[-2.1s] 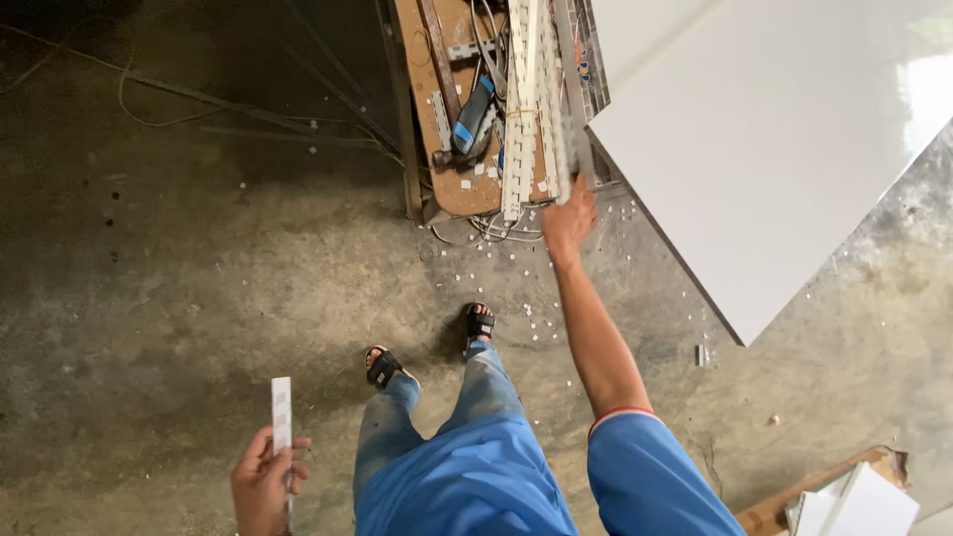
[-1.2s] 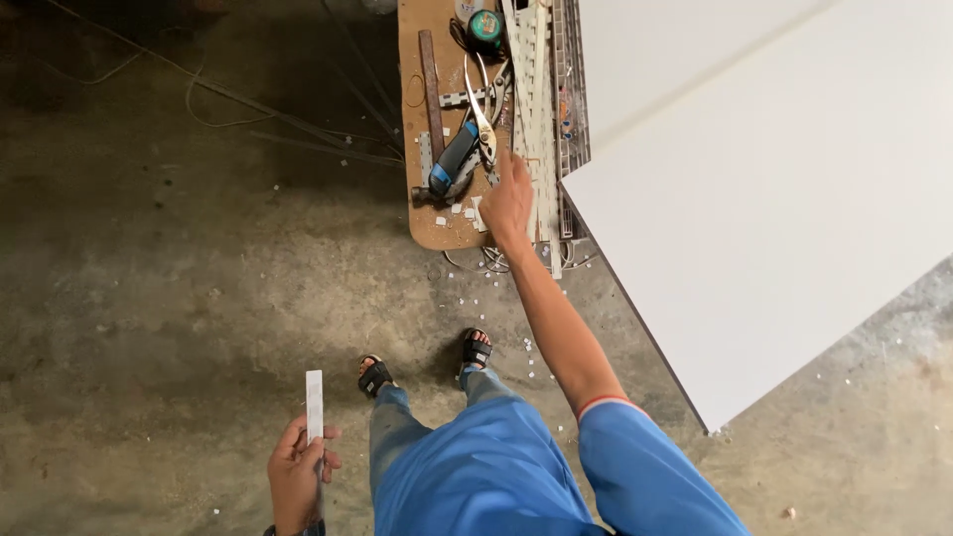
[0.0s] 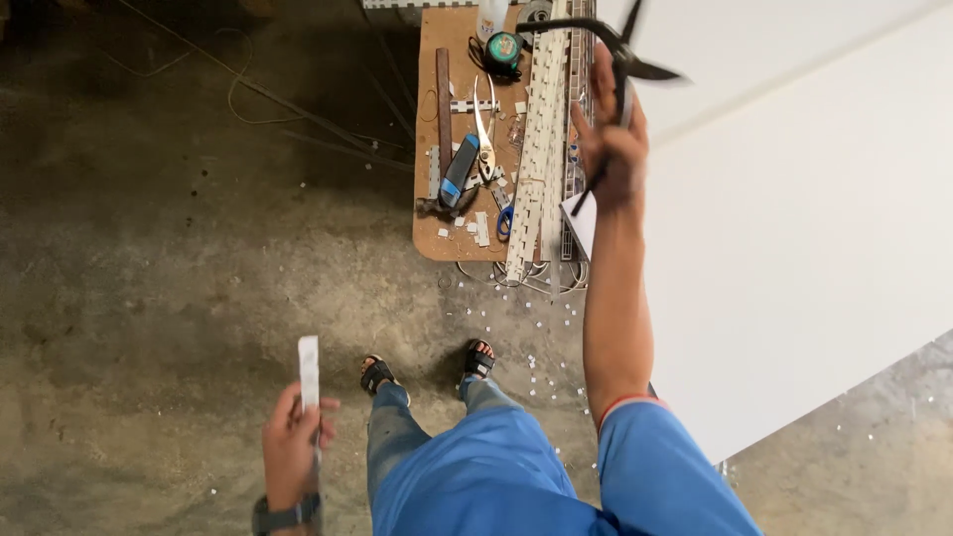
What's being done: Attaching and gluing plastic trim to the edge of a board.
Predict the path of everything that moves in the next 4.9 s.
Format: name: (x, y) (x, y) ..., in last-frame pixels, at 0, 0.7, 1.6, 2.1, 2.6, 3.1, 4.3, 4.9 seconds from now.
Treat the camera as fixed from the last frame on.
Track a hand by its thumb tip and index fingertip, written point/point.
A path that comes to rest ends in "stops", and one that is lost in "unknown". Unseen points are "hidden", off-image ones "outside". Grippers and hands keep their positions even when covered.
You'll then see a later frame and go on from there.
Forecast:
white notched plastic trim strip: (313, 439) (291, 420) (224, 459) (221, 432) (215, 446) (197, 449) (202, 469) (201, 468)
dark metal tin snips: (614, 60) (474, 326) (438, 364) (433, 367) (429, 368) (425, 362) (418, 328) (404, 316)
left hand: (312, 408)/(311, 382) (355, 330)/(370, 292) (360, 349)/(379, 327) (355, 350)/(373, 341) (350, 350)/(376, 342) (346, 348)/(370, 342) (343, 346)/(353, 349) (329, 336)/(338, 345)
right hand: (589, 141)/(598, 59) (485, 387)/(470, 345) (463, 407)/(435, 339) (454, 419)/(419, 340) (449, 426)/(419, 340) (444, 423)/(412, 338) (441, 384)/(410, 325) (431, 375)/(400, 324)

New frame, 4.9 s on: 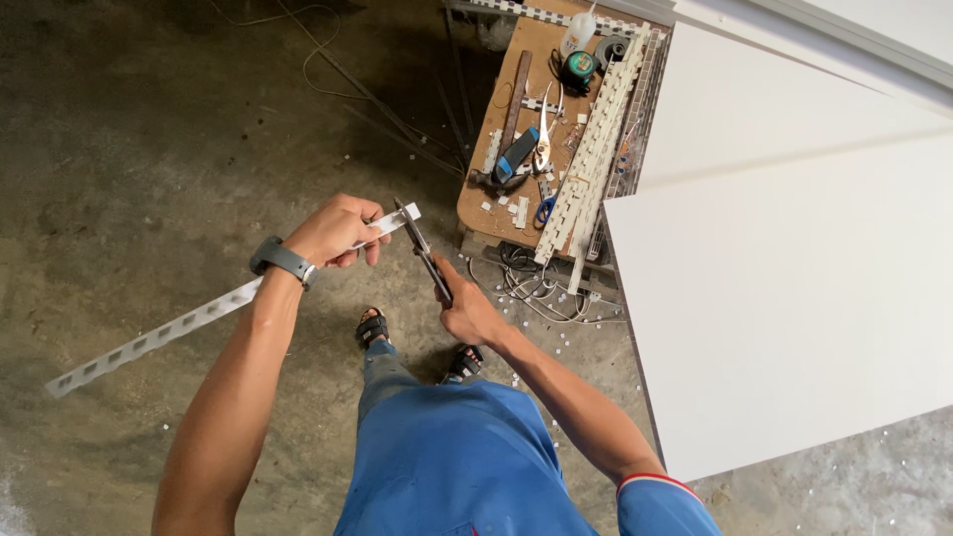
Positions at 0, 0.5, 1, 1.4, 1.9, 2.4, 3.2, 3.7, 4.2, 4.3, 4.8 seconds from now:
white notched plastic trim strip: (232, 301) (251, 325) (283, 259) (277, 254) (352, 242) (525, 290) (733, 366) (737, 343) (696, 382) stops
dark metal tin snips: (432, 268) (492, 249) (538, 200) (530, 191) (530, 200) (530, 200) (523, 192) (548, 178) (539, 179) stops
silver slip-joint pliers: (543, 134) (543, 134) (543, 134) (543, 134) (543, 134) (543, 134) (543, 134) (543, 134) (543, 134) (567, 121) (510, 134)
left hand: (376, 230)/(382, 241) (391, 239)/(406, 223) (215, 192)/(164, 148) (75, 252)/(77, 231) (211, 221)/(186, 212) (483, 206)/(475, 181) (513, 235)/(501, 227) (531, 207)/(519, 209) (547, 153)/(538, 133) (548, 146)/(544, 132) (510, 105)/(510, 110)
right hand: (450, 309)/(435, 254) (483, 274)/(490, 248) (519, 221)/(540, 206) (507, 212)/(556, 188) (506, 255)/(522, 217) (630, 411)/(629, 399) (709, 459)/(712, 459) (676, 410)/(697, 417) (502, 387)/(521, 390) (486, 376)/(502, 381) (467, 279)/(507, 278)

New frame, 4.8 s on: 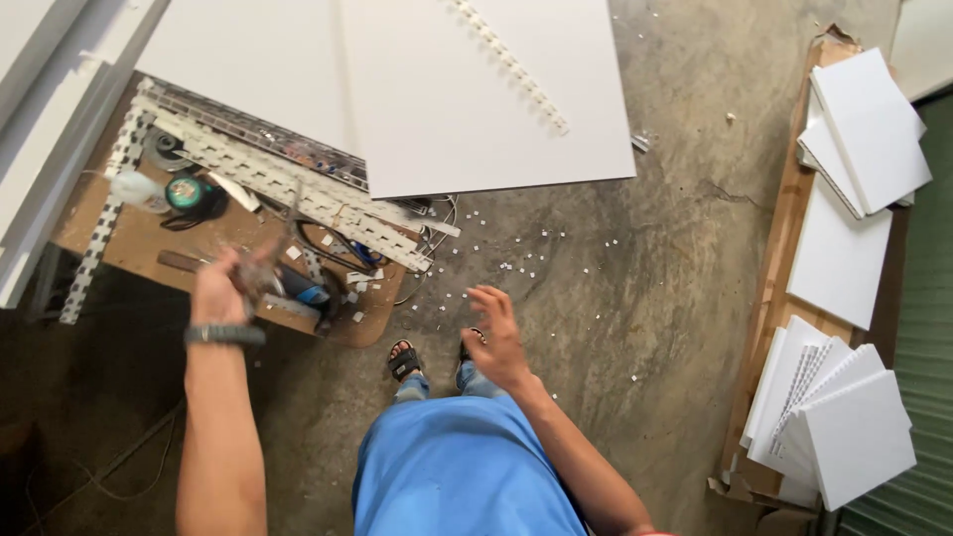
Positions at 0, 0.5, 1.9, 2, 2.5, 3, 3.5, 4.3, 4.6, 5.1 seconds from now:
silver slip-joint pliers: (271, 253) (493, 348) (568, 218) (565, 219) (560, 217) (525, 229) (542, 225) (556, 219) (594, 219) (517, 227)
left hand: (229, 250)/(235, 249) (509, 318)/(526, 344) (460, 162)/(400, 115) (459, 163)/(401, 114) (462, 165)/(401, 116) (460, 166)/(400, 117) (457, 165)/(395, 120) (461, 170)/(398, 128) (483, 168)/(422, 123) (462, 169)/(401, 124)
right hand: (466, 332)/(470, 291) (515, 339)/(505, 314) (581, 220)/(557, 209) (576, 221)/(550, 215) (575, 217)/(548, 241) (514, 243)/(498, 265) (551, 233)/(524, 236) (568, 220)/(551, 243) (598, 216)/(596, 240) (516, 230)/(494, 245)

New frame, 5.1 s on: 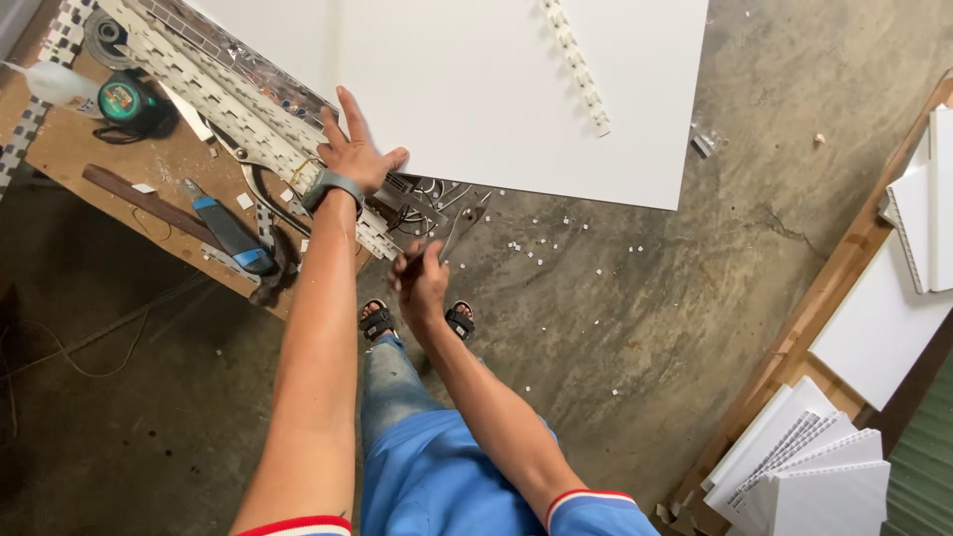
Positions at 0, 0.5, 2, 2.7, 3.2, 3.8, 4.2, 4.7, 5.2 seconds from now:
silver slip-joint pliers: (451, 238) (462, 240) (427, 245) (442, 235) (482, 230) (411, 212) (418, 268) (429, 234) (472, 238)
right hand: (445, 242)/(416, 254) (466, 261)/(439, 248) (419, 252)/(394, 261) (448, 251)/(424, 235) (488, 229)/(480, 253) (401, 209)/(378, 211) (410, 283)/(391, 283) (435, 244)/(416, 229) (471, 231)/(459, 246)

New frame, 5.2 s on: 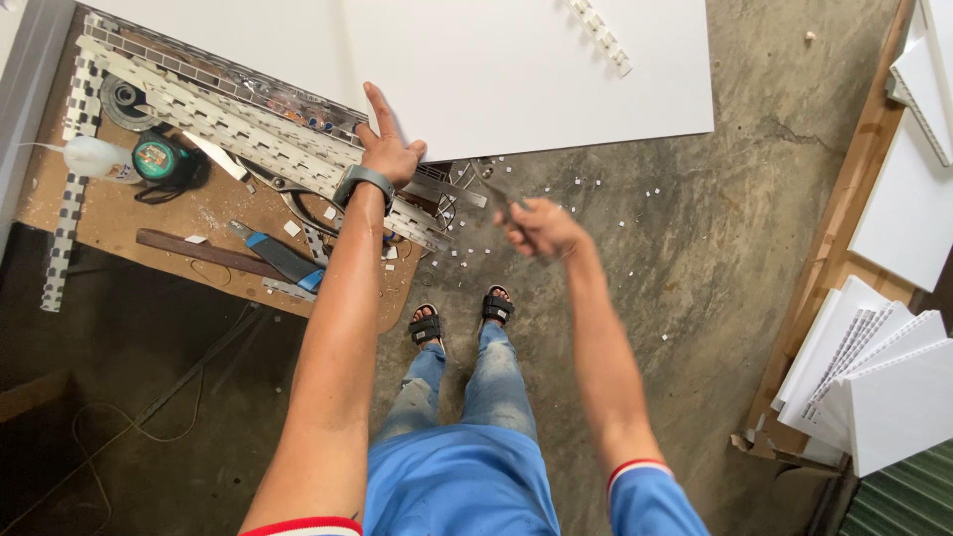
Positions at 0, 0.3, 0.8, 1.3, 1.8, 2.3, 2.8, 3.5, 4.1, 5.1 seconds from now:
silver slip-joint pliers: (509, 211) (502, 213) (432, 236) (455, 215) (473, 216) (437, 221) (407, 231) (436, 218) (436, 222) (525, 195)
large white board: (533, 74) (533, 74) (533, 74) (533, 74) (533, 74) (533, 74) (533, 74) (533, 74) (533, 74) (512, 60)
left hand: (419, 146)/(360, 82) (419, 145)/(361, 81) (420, 141)/(361, 78) (419, 142)/(362, 78) (420, 145)/(363, 82) (419, 147)/(361, 83) (419, 144)/(358, 84) (417, 146)/(358, 85) (420, 147)/(360, 80) (411, 149)/(334, 96)
right hand: (507, 205)/(498, 222) (504, 206)/(497, 231) (431, 252)/(416, 251) (462, 229)/(439, 230) (478, 213)/(465, 230) (440, 222)/(425, 235) (397, 258)/(390, 256) (438, 218)/(419, 217) (440, 218)/(429, 238) (512, 226)/(538, 197)

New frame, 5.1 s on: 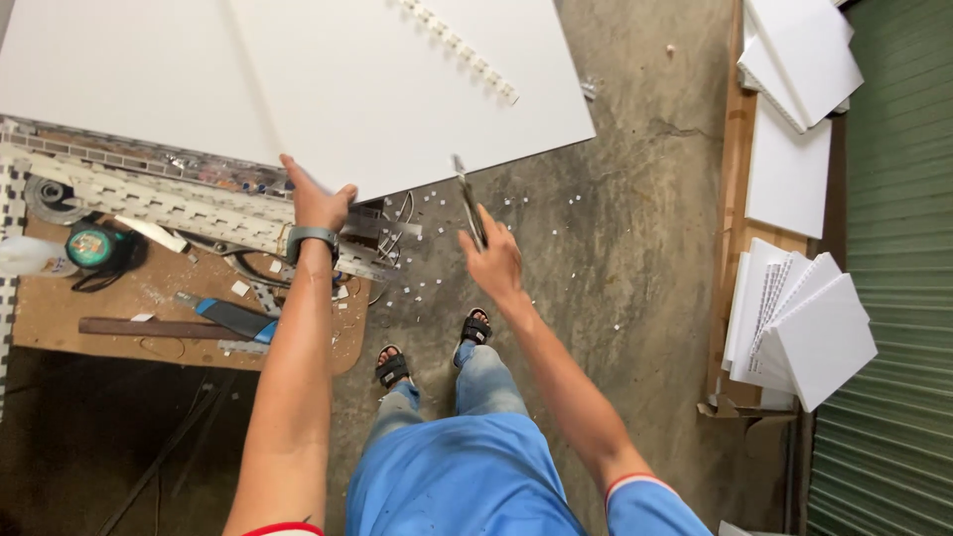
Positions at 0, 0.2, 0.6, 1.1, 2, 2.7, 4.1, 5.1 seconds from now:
white notched plastic trim strip: (450, 40) (450, 40) (450, 40) outside (640, 147) (641, 139) (658, 138) (628, 168)
silver slip-joint pliers: (471, 205) (432, 160) (443, 102) stops
large white board: (417, 86) (413, 83) (487, 65) (622, 26) stops
left hand: (356, 184)/(274, 149) (351, 207)/(275, 178) (379, 224)/(317, 218) (431, 215)/(407, 218) (452, 197)/(442, 195) (454, 185)/(448, 191) (576, 151)/(521, 151) (529, 155)/(462, 185)
right hand: (462, 236)/(481, 205) (430, 195)/(450, 155) (446, 166)/(463, 124) (592, 72)/(601, 56) (624, 153)/(620, 145) (629, 144)/(625, 134) (634, 142)/(652, 130) (640, 147)/(666, 135)

